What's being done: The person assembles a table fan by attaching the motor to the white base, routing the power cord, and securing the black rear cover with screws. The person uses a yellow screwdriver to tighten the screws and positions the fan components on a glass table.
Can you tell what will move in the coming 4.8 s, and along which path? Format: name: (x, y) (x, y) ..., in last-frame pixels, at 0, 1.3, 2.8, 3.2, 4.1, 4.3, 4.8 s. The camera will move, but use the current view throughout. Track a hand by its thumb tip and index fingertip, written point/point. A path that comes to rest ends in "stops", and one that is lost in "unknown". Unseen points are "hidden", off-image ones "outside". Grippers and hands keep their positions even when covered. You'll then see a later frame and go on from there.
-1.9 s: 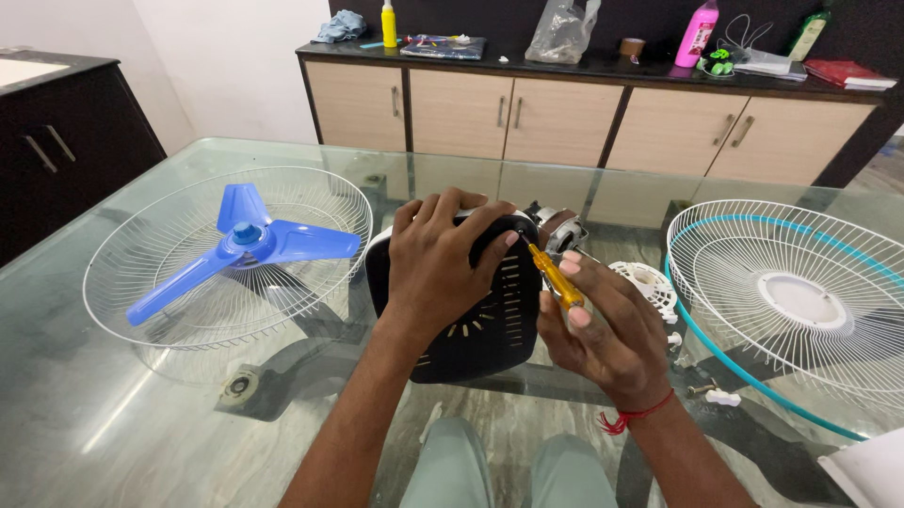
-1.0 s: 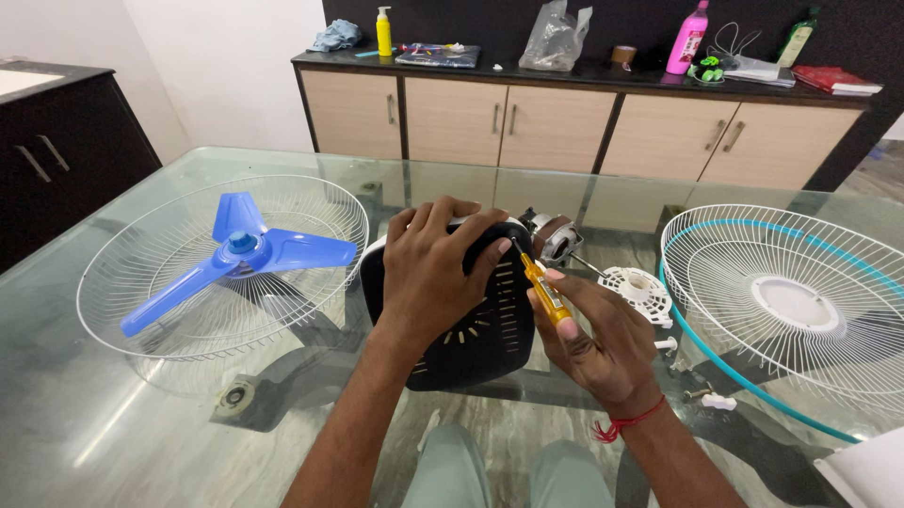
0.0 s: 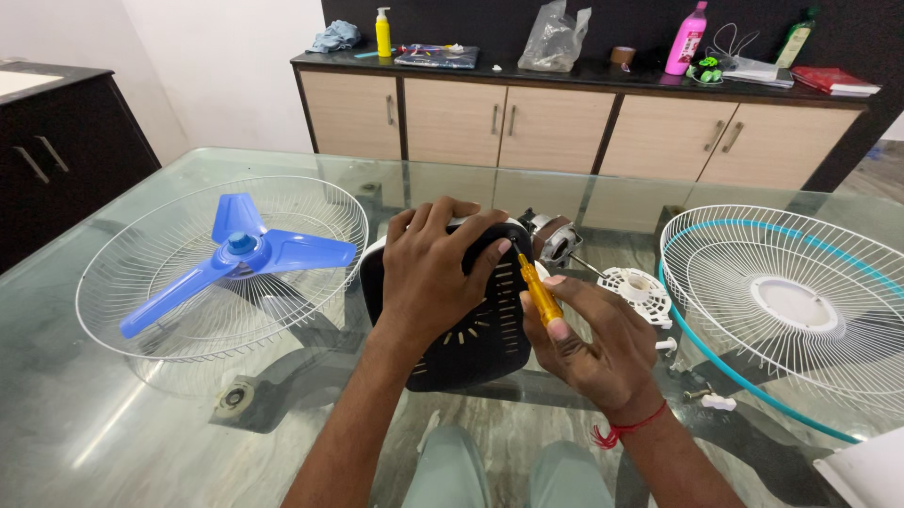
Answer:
right hand: (525, 302)/(546, 304) (532, 303)/(547, 307) (527, 311)/(548, 307) (545, 311)/(537, 304) (562, 294)/(545, 292) (533, 305)/(547, 292) (546, 316)/(522, 298)

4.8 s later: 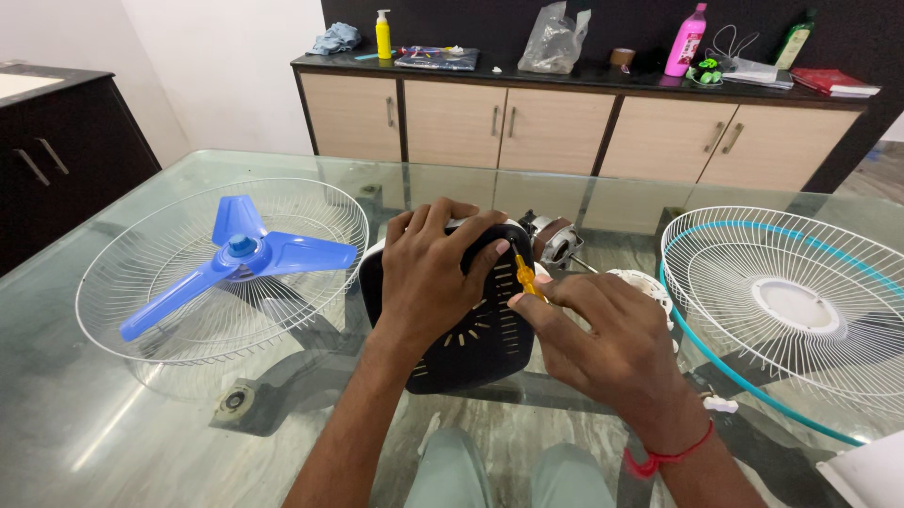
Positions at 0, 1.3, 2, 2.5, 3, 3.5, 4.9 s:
yellow screwdriver: (531, 285) (549, 278) (545, 266) (539, 274) (549, 277) (547, 278) (544, 284)
right hand: (546, 315)/(521, 297) (535, 299)/(550, 281) (538, 285)/(551, 273) (533, 300)/(546, 273) (545, 295)/(566, 269) (534, 286)/(556, 263) (531, 297)/(549, 289)

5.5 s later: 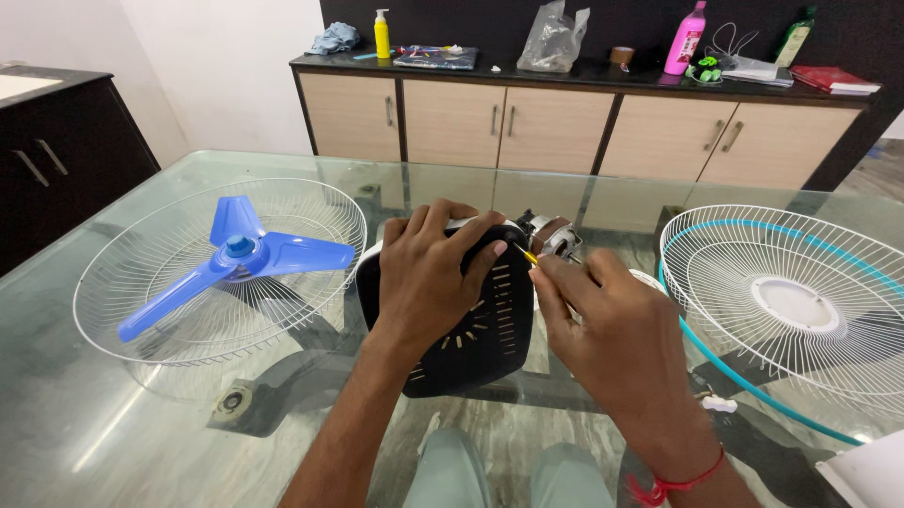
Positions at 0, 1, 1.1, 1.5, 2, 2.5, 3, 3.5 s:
yellow screwdriver: (542, 271) (546, 283) (550, 283) (548, 277) (555, 283) (551, 273) (570, 280) (545, 281)
right hand: (535, 281)/(544, 264) (533, 292)/(554, 261) (546, 296)/(571, 280) (537, 290)/(557, 282) (544, 282)/(569, 304) (553, 296)/(556, 270) (551, 284)/(563, 262) (539, 296)/(554, 276)

